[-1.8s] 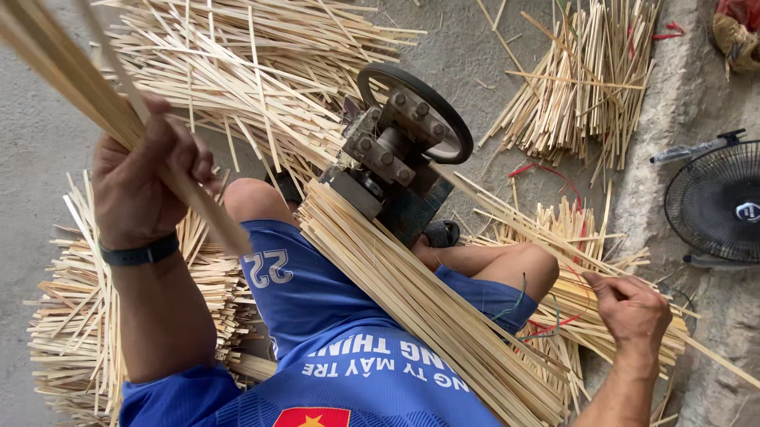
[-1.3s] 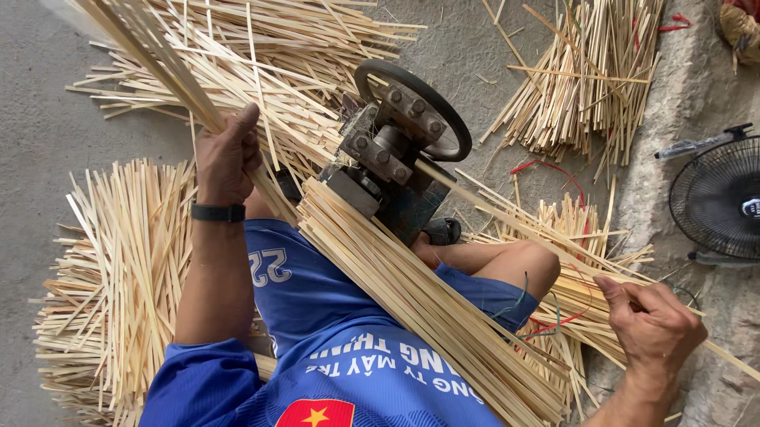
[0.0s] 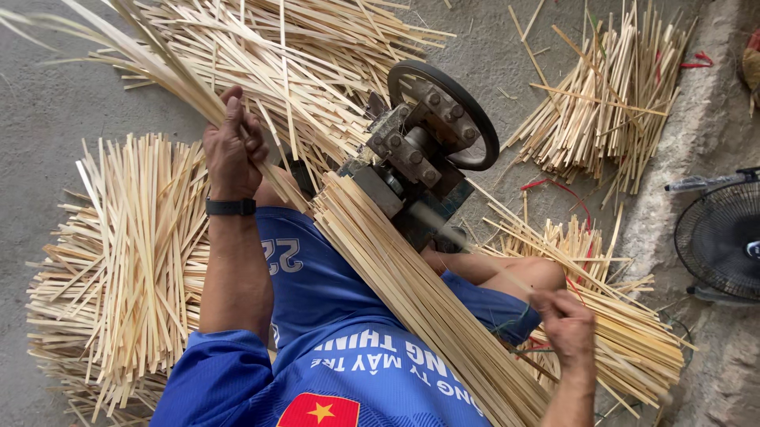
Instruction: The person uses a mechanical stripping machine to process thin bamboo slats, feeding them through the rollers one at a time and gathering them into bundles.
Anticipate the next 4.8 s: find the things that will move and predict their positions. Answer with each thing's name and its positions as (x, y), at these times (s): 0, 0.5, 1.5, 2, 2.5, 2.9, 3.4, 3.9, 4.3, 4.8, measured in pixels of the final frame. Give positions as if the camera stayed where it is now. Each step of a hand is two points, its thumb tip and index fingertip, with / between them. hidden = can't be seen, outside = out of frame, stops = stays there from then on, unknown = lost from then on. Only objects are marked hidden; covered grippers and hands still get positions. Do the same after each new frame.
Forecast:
thick handful of bamboo slats: (211, 107) (273, 78) (296, 87) (280, 76) (328, 83) (295, 85) (285, 78) (303, 83) (264, 78) (260, 84)
thin bamboo slat: (540, 299) (476, 226) hidden hidden hidden hidden hidden hidden hidden hidden
thin bamboo slat: hidden hidden (536, 303) (471, 213) (355, 94) (315, 88) hidden hidden hidden hidden
thin bamboo slat: hidden hidden hidden hidden hidden (516, 307) (537, 271) (375, 123) (297, 77) hidden
left hand: (231, 101)/(239, 88) (313, 87)/(315, 85) (304, 60)/(327, 65) (301, 62)/(309, 72) (345, 72)/(362, 78) (290, 56)/(316, 73) (305, 67)/(324, 77) (331, 72)/(339, 78) (270, 57)/(288, 44) (253, 62)/(280, 59)
right hand: (532, 295)/(533, 292) (497, 246)/(503, 238) (533, 302)/(534, 303) (511, 251)/(514, 250) (443, 295)/(450, 286) (505, 296)/(501, 292) (528, 260)/(531, 265) (499, 259)/(502, 259) (466, 299)/(467, 296) (570, 301)/(576, 304)

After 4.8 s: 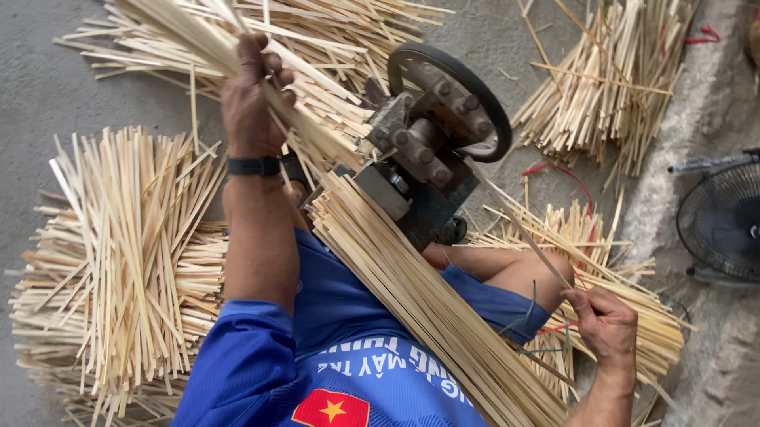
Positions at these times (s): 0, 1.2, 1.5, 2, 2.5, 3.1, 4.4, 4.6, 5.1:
thick handful of bamboo slats: (243, 71) (289, 76) (288, 79) (287, 71) (284, 70) (268, 62) (61, 224) hidden hidden
thin bamboo slat: hidden hidden hidden (561, 288) (395, 141) (300, 49) hidden hidden hidden
thin bamboo slat: hidden hidden hidden hidden hidden hidden (558, 220) (566, 246) (585, 272)
left hand: (234, 46)/(264, 43) (310, 55)/(323, 66) (309, 54)/(321, 64) (310, 52)/(323, 60) (322, 63)/(326, 65) (287, 39)/(300, 29) (97, 255)/(79, 257) (129, 287)/(51, 292) (226, 129)/(195, 108)
right hand: (564, 292)/(569, 295) (457, 278)/(457, 275) (438, 275)/(439, 265) (540, 269)/(547, 263) (492, 236)/(493, 228) (451, 289)/(454, 280) (561, 235)/(565, 225) (578, 258)/(574, 239) (551, 248)/(560, 244)

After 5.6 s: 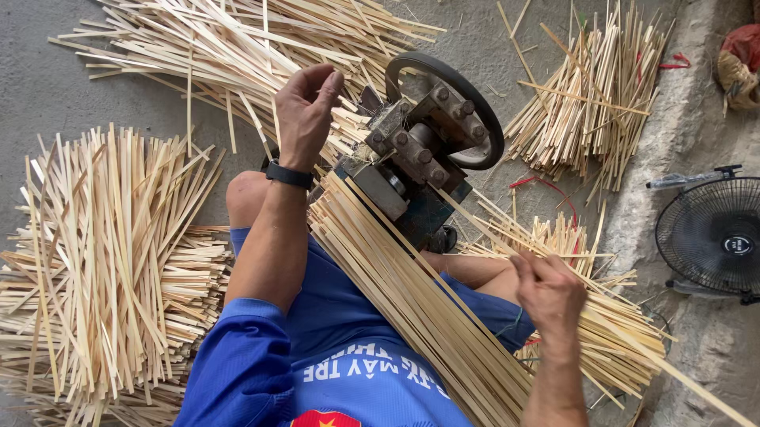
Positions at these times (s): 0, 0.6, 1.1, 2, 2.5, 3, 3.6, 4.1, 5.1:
thin bamboo slat: (570, 297) (446, 196) hidden hidden hidden hidden hidden hidden hidden
thin bamboo slat: hidden hidden (540, 291) (481, 235) (330, 82) (298, 87) hidden hidden hidden
thin bamboo slat: hidden hidden hidden hidden hidden (565, 294) (503, 258) hidden hidden
thin bamboo slat: hidden hidden hidden hidden hidden hidden hidden (465, 285) (537, 268)
left hand: (343, 79)/(337, 70) (335, 80)/(314, 74) (338, 86)/(331, 80) (337, 81)/(313, 74) (334, 80)/(335, 73) (280, 65)/(300, 57) (321, 71)/(326, 68) (332, 71)/(330, 65) (330, 70)/(332, 67)
right hand: (513, 256)/(522, 253) (457, 267)/(458, 256) (537, 287)/(540, 284) (503, 258)/(506, 257) (453, 289)/(452, 283) (566, 297)/(570, 295) (504, 266)/(511, 258) (459, 287)/(458, 283) (512, 263)/(522, 255)

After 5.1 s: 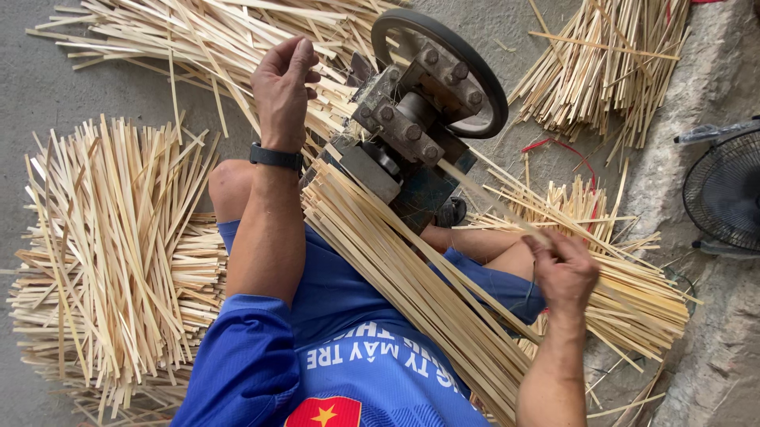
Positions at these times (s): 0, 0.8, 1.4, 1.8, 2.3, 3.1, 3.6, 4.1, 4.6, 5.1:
thin bamboo slat: hidden (467, 263) (559, 261) (435, 168) (309, 57) (268, 39) (268, 56) (288, 68) hidden hidden
thin bamboo slat: hidden hidden hidden hidden (473, 273) (553, 257) (558, 263) (440, 174) hidden hidden
thin bamboo slat: hidden hidden hidden hidden hidden hidden hidden hidden (525, 273) (567, 271)
left hand: (304, 44)/(308, 41) (306, 45)/(308, 41) (311, 42)/(312, 38) (324, 46)/(326, 43) (313, 42)/(327, 43) (275, 29)/(294, 26) (292, 36)/(308, 48) (317, 52)/(324, 44) (251, 34)/(267, 19) (255, 32)/(283, 40)
right hand: (520, 239)/(532, 230) (466, 264)/(466, 259) (540, 248)/(549, 239) (512, 237)/(519, 225) (470, 271)/(469, 265) (550, 255)/(556, 251) (545, 254)/(553, 249) (509, 242)/(513, 230) (525, 273)/(526, 267) (560, 265)/(565, 261)

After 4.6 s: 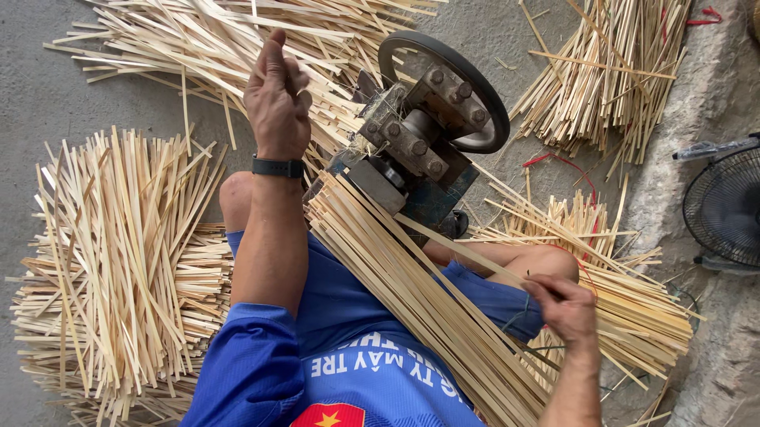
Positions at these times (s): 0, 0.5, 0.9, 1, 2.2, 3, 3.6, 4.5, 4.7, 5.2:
thin handful of bamboo slats: (275, 71) (277, 61) (289, 81) (298, 80) (262, 63) (291, 72) (252, 66) (294, 80) (291, 82) (286, 76)
thin bamboo slat: (528, 285) (570, 283) (454, 191) (392, 131) hidden hidden hidden hidden hidden hidden
thin bamboo slat: hidden hidden hidden hidden (568, 276) (364, 103) hidden hidden hidden hidden
left hand: (269, 51)/(284, 37) (273, 49)/(299, 57) (326, 65)/(330, 69) (337, 70)/(341, 69) (275, 37)/(285, 69) (324, 58)/(331, 50) (252, 43)/(274, 41) (319, 60)/(324, 63) (317, 59)/(322, 61) (310, 54)/(313, 58)
right hand: (529, 285)/(529, 279) (563, 277)/(568, 273) (516, 245)/(520, 240) (515, 245)/(519, 242) (560, 272)/(569, 268) (462, 286)/(464, 277) (550, 271)/(558, 266) (443, 285)/(440, 276) (457, 289)/(461, 278) (537, 287)/(539, 285)

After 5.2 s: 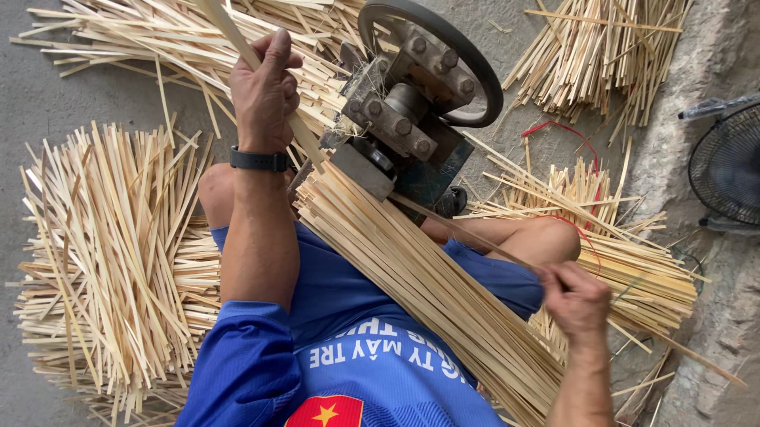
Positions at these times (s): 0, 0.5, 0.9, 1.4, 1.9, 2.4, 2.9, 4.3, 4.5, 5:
thin handful of bamboo slats: (255, 62) (256, 59) (255, 54) outside (493, 77) (184, 23) (260, 48) (258, 61) (257, 59) (207, 51)
brownish bamboo slat: (552, 279) (499, 213) (337, 74) hidden hidden hidden hidden hidden hidden hidden
brownish bamboo slat: hidden hidden hidden hidden (624, 202) (576, 235) (353, 98) hidden hidden hidden
thin bamboo slat: hidden hidden hidden hidden hidden hidden hidden (387, 127) (336, 77) (233, 35)
left hand: (278, 35)/(284, 39) (292, 39)/(299, 44) (287, 28)/(293, 15) outside (479, 121)/(485, 127) outside/(242, 3) (295, 29)/(304, 29) (302, 46)/(307, 43) (291, 38)/(299, 33) (215, 24)/(234, 13)
right hand: (536, 265)/(539, 263) (519, 221)/(519, 223) (518, 226)/(524, 227) (514, 187)/(532, 151) (583, 205)/(598, 196) (544, 228)/(554, 216) (489, 211)/(498, 197) (504, 227)/(511, 215) (488, 239)/(491, 225) (474, 269)/(475, 257)

